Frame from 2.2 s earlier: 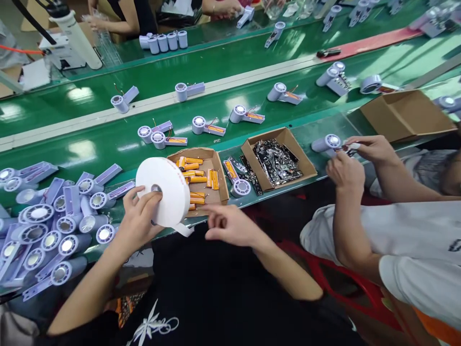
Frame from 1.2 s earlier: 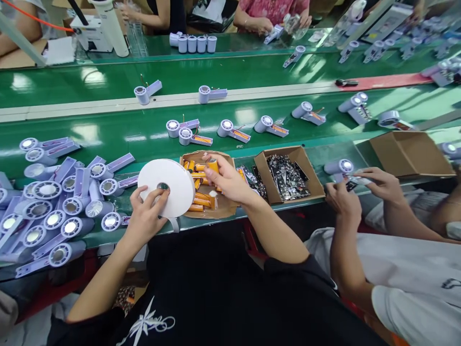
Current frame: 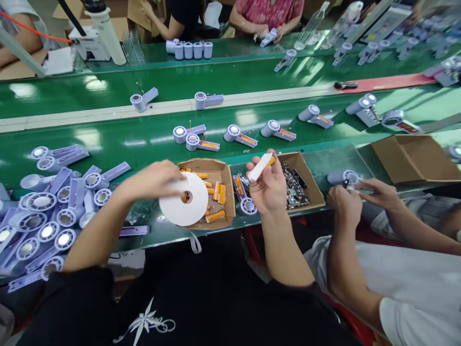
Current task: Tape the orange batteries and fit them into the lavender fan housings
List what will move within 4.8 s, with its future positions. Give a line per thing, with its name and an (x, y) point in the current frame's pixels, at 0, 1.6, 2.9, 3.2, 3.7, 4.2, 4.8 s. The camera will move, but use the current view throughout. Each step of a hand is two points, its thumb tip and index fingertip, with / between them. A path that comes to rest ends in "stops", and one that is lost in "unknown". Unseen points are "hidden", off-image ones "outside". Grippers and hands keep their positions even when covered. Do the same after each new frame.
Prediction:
white tape roll: (184, 198) (187, 199) (172, 212) (171, 209) (186, 213) (183, 196) (183, 196)
orange battery: (262, 166) (179, 142) (198, 142) stops
orange battery: hidden hidden (218, 201) (204, 213) (239, 194) (250, 201) (176, 137)
lavender fan housing: (187, 133) (175, 142) (189, 140) stops
lavender fan housing: (104, 197) (104, 197) (104, 197) (104, 197) (104, 197) (119, 190) (166, 149)
left hand: (180, 191)/(187, 180) (177, 135)/(179, 135) (165, 238)/(173, 217) (164, 230)/(176, 212) (186, 229)/(192, 207) (120, 193)/(125, 188) (167, 151)/(169, 150)
right hand: (265, 159)/(265, 148) (184, 135)/(181, 137) (222, 204)/(216, 200) (204, 219)/(202, 195) (247, 181)/(242, 175) (252, 204)/(263, 188) (181, 148)/(177, 133)

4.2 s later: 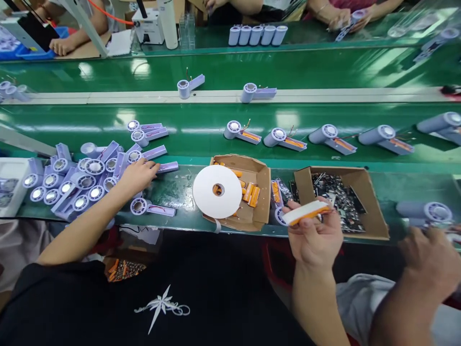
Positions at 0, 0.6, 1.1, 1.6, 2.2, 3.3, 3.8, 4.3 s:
white tape roll: (217, 191) (217, 191) (217, 191) (217, 191) (206, 179) (199, 187) (215, 191) (217, 192)
orange battery: (308, 212) (224, 128) (227, 132) (230, 135) (256, 141) stops
orange battery: hidden hidden hidden hidden hidden (243, 193) (352, 175) (285, 163)
lavender fan housing: (156, 169) (206, 138) (205, 137) (226, 131) (247, 135) stops
lavender fan housing: (147, 136) (147, 136) (147, 136) (147, 136) (147, 136) (147, 136) (147, 136) (184, 138)
left hand: (154, 173)/(159, 169) (203, 140)/(204, 140) (212, 133)/(212, 134) (223, 126)/(211, 131) (192, 196)/(207, 187) (188, 204)/(204, 188) (205, 218)/(217, 194) (186, 146)/(186, 148)
right hand: (297, 216)/(314, 201) (221, 140)/(220, 123) (212, 144)/(214, 141) (226, 137)/(222, 141) (209, 222)/(216, 217) (233, 198)/(234, 174) (318, 178)/(319, 162) (277, 166)/(292, 151)

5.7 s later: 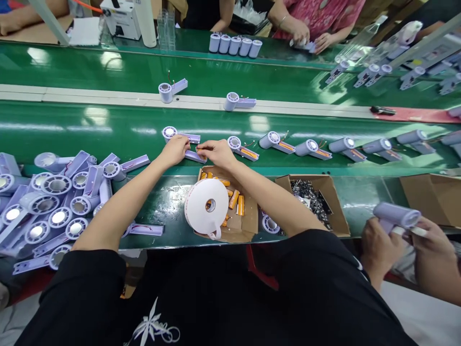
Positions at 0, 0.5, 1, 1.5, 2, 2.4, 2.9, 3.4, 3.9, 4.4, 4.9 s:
white tape roll: (207, 206) (207, 206) (207, 206) (200, 199) (175, 186) (174, 193) (178, 199) (191, 205) (219, 195) stops
orange battery: (201, 151) (203, 153) (205, 155) (243, 155) stops
orange battery: hidden hidden hidden hidden hidden (214, 185) (248, 216) (245, 225) (332, 193) (335, 166) (216, 133)
lavender fan housing: (189, 154) (192, 156) (200, 155) (234, 154) stops
lavender fan housing: (179, 136) (179, 136) (179, 136) (179, 136) (179, 136) (179, 136) (179, 136) (179, 136) (179, 136) (226, 136) (193, 137)
left hand: (187, 147)/(188, 149) (192, 146)/(194, 149) (196, 144)/(198, 145) (185, 224)/(202, 210) (179, 213)/(175, 191) (172, 218)/(178, 200) (171, 223)/(185, 205) (174, 224)/(201, 214) (214, 214)/(222, 199) (222, 138)/(222, 138) (188, 141)/(189, 139)
right hand: (198, 150)/(195, 148) (196, 158)/(192, 155) (207, 157)/(208, 154) (228, 233)/(227, 229) (214, 265)/(217, 280) (219, 191)/(213, 188) (233, 211)/(227, 186) (225, 221)/(216, 197) (316, 178)/(317, 159) (299, 171)/(304, 158) (210, 138)/(212, 126)

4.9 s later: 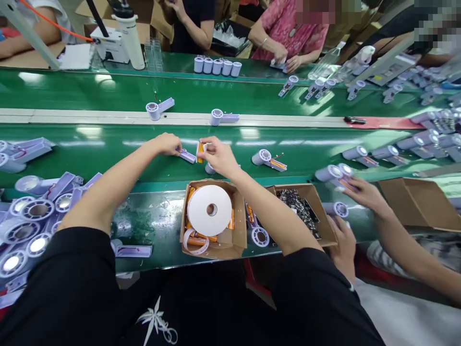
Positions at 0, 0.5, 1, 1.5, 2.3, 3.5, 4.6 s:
white tape roll: (210, 210) (210, 210) (210, 210) (208, 204) (150, 220) (182, 242) (184, 240)
orange battery: (200, 151) (188, 152) (207, 156) (244, 163) stops
orange battery: hidden hidden hidden hidden (196, 243) (234, 245) (247, 245)
lavender fan housing: (181, 153) (182, 150) (191, 153) (235, 159) stops
left hand: (177, 156)/(179, 154) (186, 146)/(187, 145) (191, 146)/(191, 145) (192, 223)/(209, 219) (154, 244)/(158, 228) (170, 269)/(182, 251) (171, 265)/(188, 247)
right hand: (196, 155)/(197, 143) (187, 157)/(186, 154) (196, 154)/(198, 155) (267, 234)/(263, 241) (198, 249)/(198, 242) (231, 245)/(228, 254) (239, 240)/(241, 232)

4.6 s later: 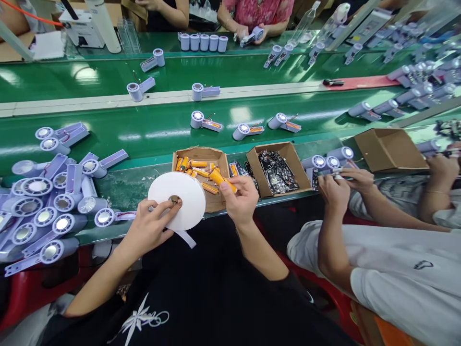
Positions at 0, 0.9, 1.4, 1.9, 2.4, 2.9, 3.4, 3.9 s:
white tape roll: (176, 200) (205, 175) (204, 197) (190, 182) (190, 182) (190, 182) (190, 182) (183, 180)
orange battery: (223, 181) (241, 154) (294, 124) (260, 165) (199, 121) (189, 127) (189, 125) (208, 131)
lavender fan housing: (102, 164) (102, 164) (102, 164) (99, 168) (176, 136) (179, 134) (184, 125) (200, 126)
left hand: (167, 222)/(180, 204) (191, 206)/(202, 183) (187, 216)/(203, 196) (114, 169)/(109, 165) (174, 140)/(176, 141) (179, 132)/(180, 133) (183, 124)/(183, 124) (173, 203)/(184, 190)
right hand: (218, 184)/(223, 181) (241, 153)/(246, 147) (267, 139)/(273, 130) (259, 169)/(278, 158) (201, 135)/(205, 123) (188, 134)/(185, 128) (185, 136)/(186, 131) (236, 197)/(231, 195)

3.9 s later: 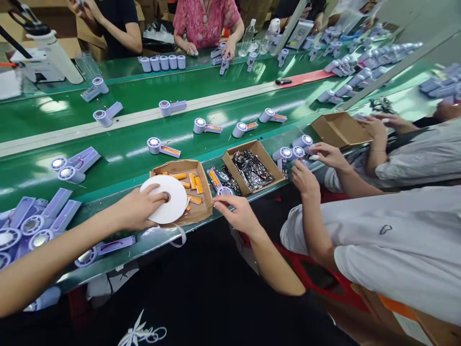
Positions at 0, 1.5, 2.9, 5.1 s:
white tape roll: (164, 198) (144, 203) (162, 210) (182, 200)
orange battery: hidden hidden (201, 192) (160, 165)
lavender fan housing: (77, 169) (77, 169) (77, 169) (150, 165)
left hand: (157, 223)/(167, 207) (148, 225)/(148, 206) (166, 231)/(169, 211) (145, 159)/(149, 158)
right hand: (214, 205)/(211, 204) (187, 180)/(178, 165) (191, 191)/(199, 176) (154, 167)/(154, 165)

